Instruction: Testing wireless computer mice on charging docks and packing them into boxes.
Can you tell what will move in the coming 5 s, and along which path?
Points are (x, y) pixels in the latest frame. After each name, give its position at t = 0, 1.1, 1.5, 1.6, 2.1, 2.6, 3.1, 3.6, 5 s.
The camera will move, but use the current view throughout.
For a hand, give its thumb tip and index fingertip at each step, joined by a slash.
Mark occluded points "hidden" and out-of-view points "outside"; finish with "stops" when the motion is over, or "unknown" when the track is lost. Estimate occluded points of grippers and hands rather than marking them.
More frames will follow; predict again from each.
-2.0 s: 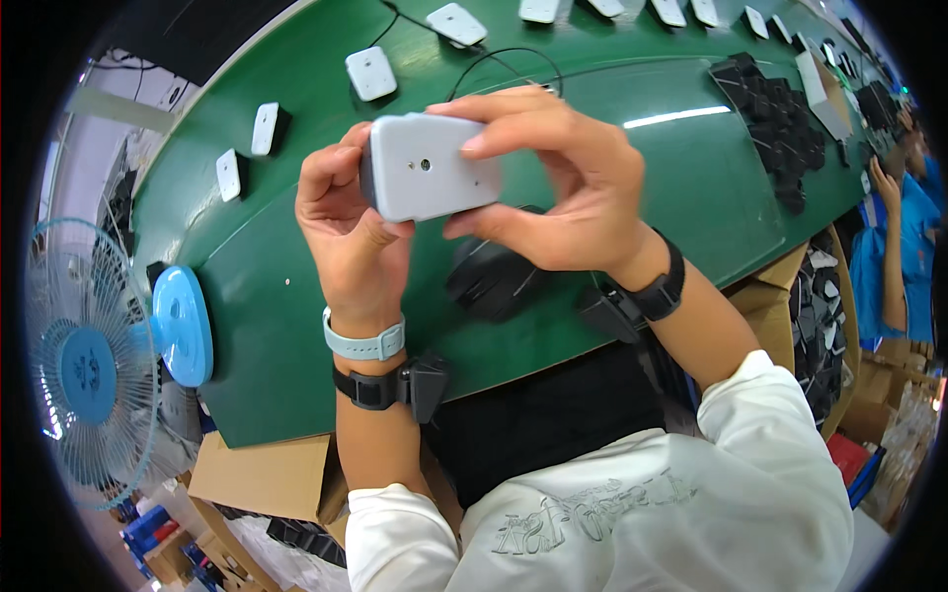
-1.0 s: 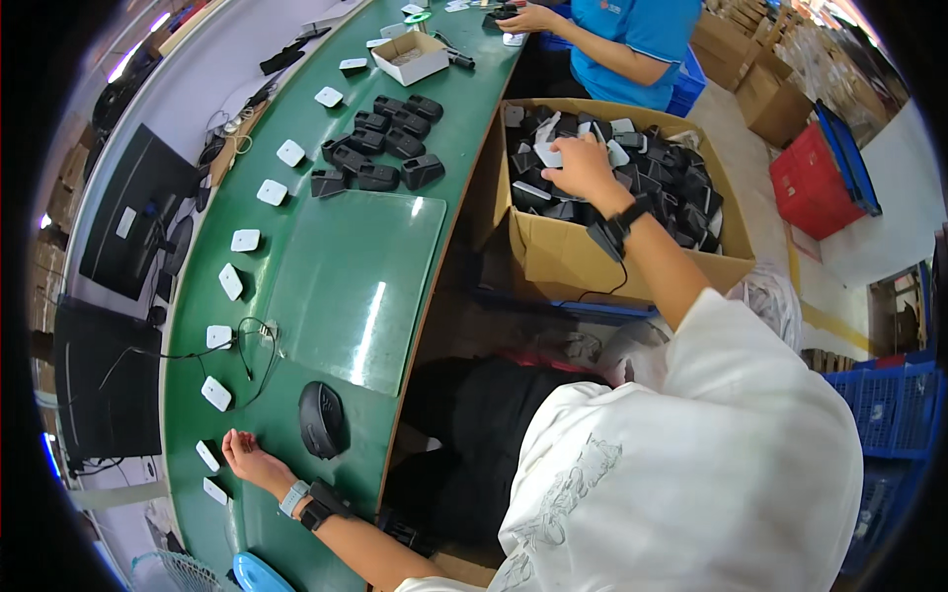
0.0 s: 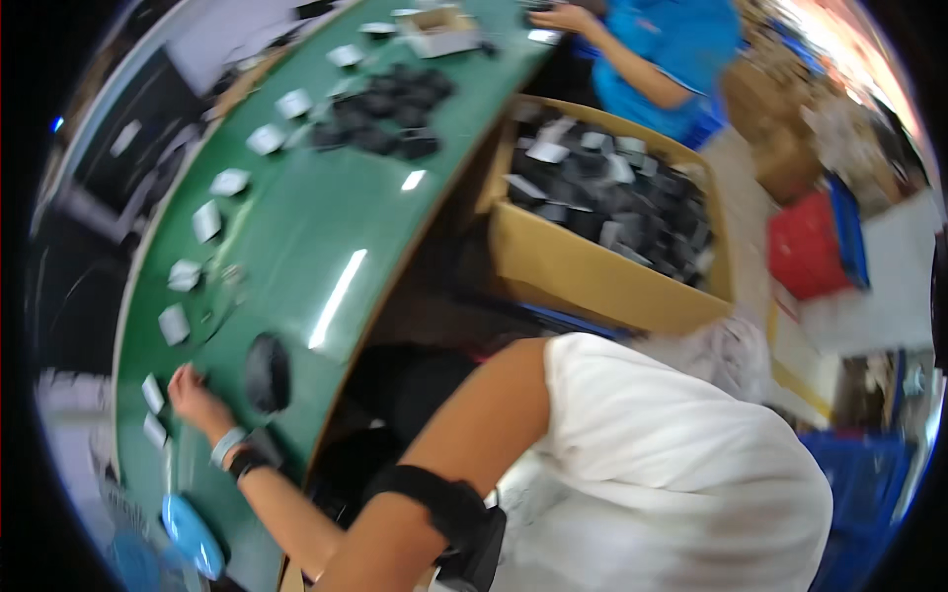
black charging dock with white base: (154, 394) (188, 344) (185, 343) (196, 340) (188, 348) (162, 345) (169, 344) (164, 341) (157, 354)
black wireless mouse: (267, 373) (267, 373) (267, 373) (267, 373) (267, 373) (267, 373) (267, 373) (267, 373) (296, 377)
black USB charging cable: (218, 303) (244, 314) (213, 327) (221, 313) (220, 301) (222, 342) (226, 306) (198, 321) (194, 289)
left hand: (189, 365)/(189, 364) (192, 344)/(201, 321) (204, 353)/(199, 326) (213, 355)/(206, 327) (186, 365)/(195, 342) (178, 354)/(175, 335) (189, 340)/(186, 328) (171, 350)/(185, 323) (197, 341)/(164, 348)

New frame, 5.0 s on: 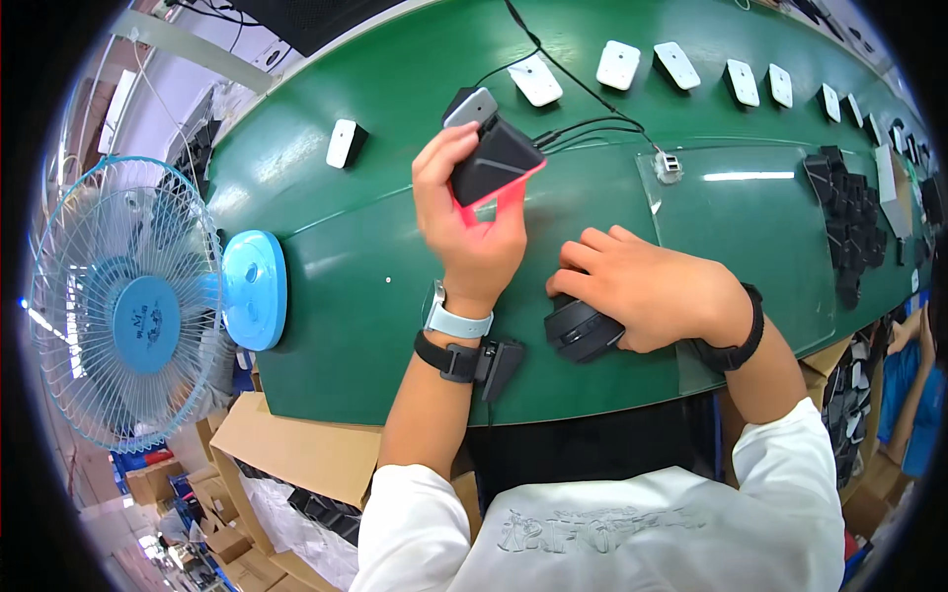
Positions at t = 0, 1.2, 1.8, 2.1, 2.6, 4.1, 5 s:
black charging dock with white base: (495, 161) (504, 169) (542, 166) (534, 178) (520, 185) (555, 195) (335, 196)
black wireless mouse: (585, 323) (617, 132) (609, 133) (594, 140) (587, 137) (584, 305) (584, 305)
black USB charging cable: (592, 126) (525, 61) (496, 71) (477, 71) (485, 70) (538, 121) (527, 121)
left hand: (521, 172)/(472, 136) (505, 167)/(508, 132) (549, 177)/(527, 125) (566, 212)/(531, 138) (547, 206)/(515, 144) (569, 198)/(544, 172) (325, 150)/(282, 156)
right hand: (630, 319)/(573, 293) (636, 121)/(605, 107) (617, 139)/(596, 94) (577, 177)/(597, 96) (587, 152)/(578, 105) (555, 185)/(563, 181) (555, 166)/(565, 171)

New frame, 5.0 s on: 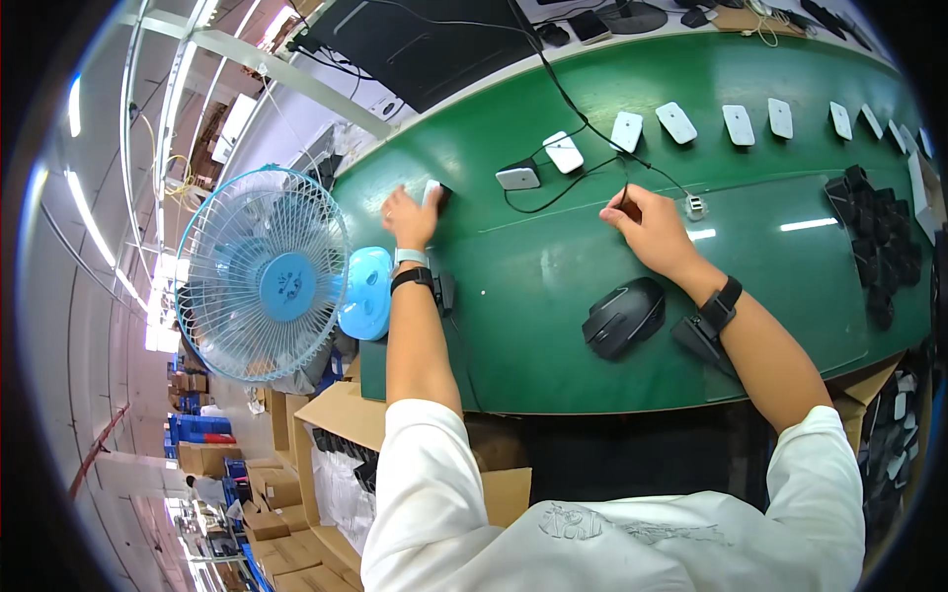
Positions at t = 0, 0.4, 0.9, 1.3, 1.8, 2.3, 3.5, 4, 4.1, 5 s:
black charging dock with white base: (438, 228) (395, 229) stops
black charging dock with white base: (436, 195) (559, 221) (581, 240) (546, 196) (588, 214) (548, 211) (586, 225) (436, 210) stops
black charging dock with white base: (518, 176) (518, 176) (518, 176) (518, 176) (518, 176) (518, 176) (518, 176) (518, 176) (518, 176) (537, 192)
black wireless mouse: (624, 317) (624, 317) (624, 317) (615, 328) (609, 183) (594, 271) (619, 316) stops
black USB charging cable: (585, 175) (588, 171) (590, 176) (549, 152) (533, 166) (532, 158) (567, 176) (597, 172) (601, 173) (603, 182)
left hand: (431, 192)/(395, 193) (536, 197)/(573, 215) (565, 218)/(586, 226) (519, 193)/(551, 177) (590, 228)/(573, 186) (531, 212)/(540, 186) (598, 234)/(580, 203) (473, 186)/(454, 171) (492, 185)/(472, 167) (509, 182)/(534, 181)
right hand: (606, 210)/(616, 214) (595, 200)/(592, 205) (597, 219)/(598, 221) (643, 339)/(592, 299) (604, 195)/(611, 152) (617, 287)/(585, 245) (605, 209)/(614, 211) (630, 170)/(636, 180) (629, 172)/(636, 182) (608, 195)/(605, 199)

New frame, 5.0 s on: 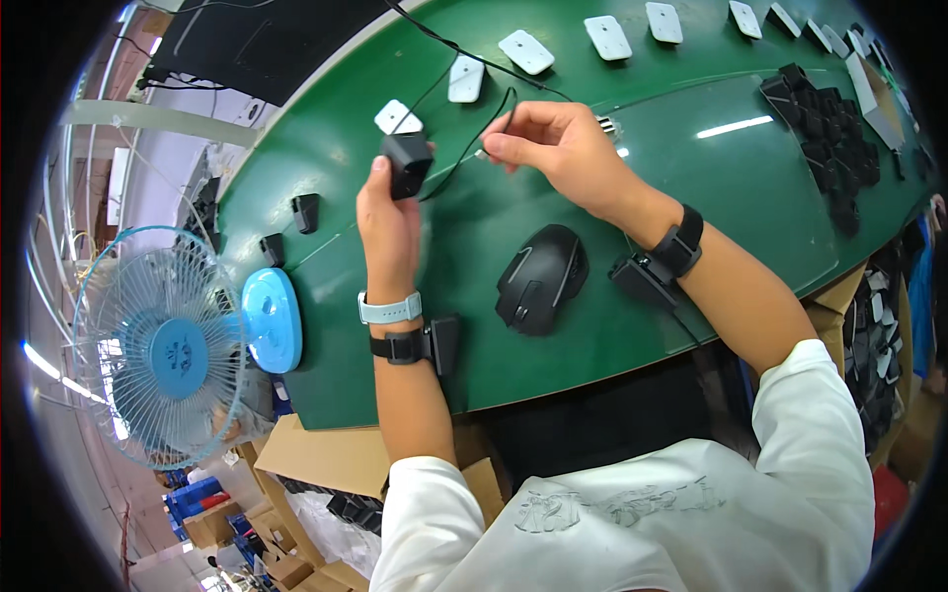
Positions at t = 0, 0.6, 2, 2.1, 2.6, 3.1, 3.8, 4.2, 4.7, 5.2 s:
black charging dock with white base: (406, 163) (479, 187) (424, 153) (431, 177) (462, 194) (475, 172) (336, 180) (332, 200) stops
black charging dock with white base: (397, 118) (397, 118) (397, 118) (397, 118) (397, 118) (397, 118) (397, 118) (398, 147) (470, 189) (398, 177)
black wireless mouse: (541, 280) (541, 280) (484, 186) (520, 262) (546, 303) (546, 303) (546, 303) (546, 303) (546, 303) (541, 315)
black USB charging cable: (481, 129) (502, 118) (406, 101) (425, 99) (482, 104) (494, 90) (491, 175) (484, 178) (514, 102) (492, 108)
left hand: (374, 159)/(406, 148) (449, 159)/(487, 165) (423, 179)/(427, 141) (435, 186)/(431, 154) (505, 203)/(479, 185) (484, 175)/(465, 154) (348, 160)/(313, 169) (372, 145)/(395, 134) (430, 175)/(460, 167) (389, 164)/(421, 136)
right hand: (490, 144)/(490, 149) (492, 152)/(500, 159) (518, 223)/(475, 161) (551, 261)/(491, 245) (482, 194)/(497, 178) (488, 154)/(500, 156) (497, 129)/(506, 135) (484, 142)/(481, 142) (481, 164)/(486, 161) (582, 306)/(504, 289)

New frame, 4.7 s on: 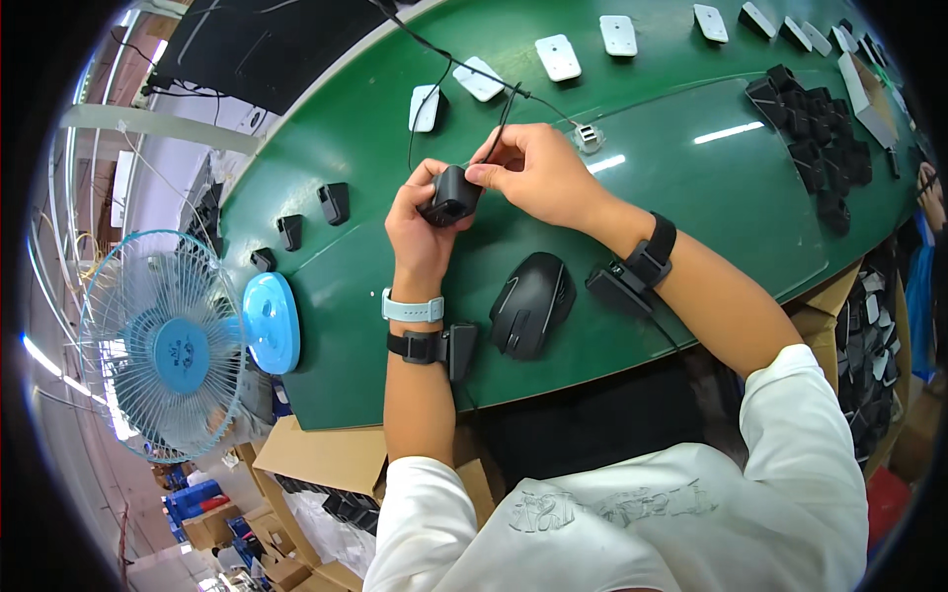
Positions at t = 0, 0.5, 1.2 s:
black charging dock with white base: (450, 195) (412, 166) (433, 180)
black wireless mouse: (532, 305) (529, 316) (464, 147)
black USB charging cable: (504, 111) (483, 117) (368, 131)
left hand: (424, 181)/(453, 174) (386, 171)/(416, 145) (457, 195)/(431, 143)
right hand: (472, 171)/(477, 168) (570, 308)/(494, 291) (472, 202)/(463, 110)

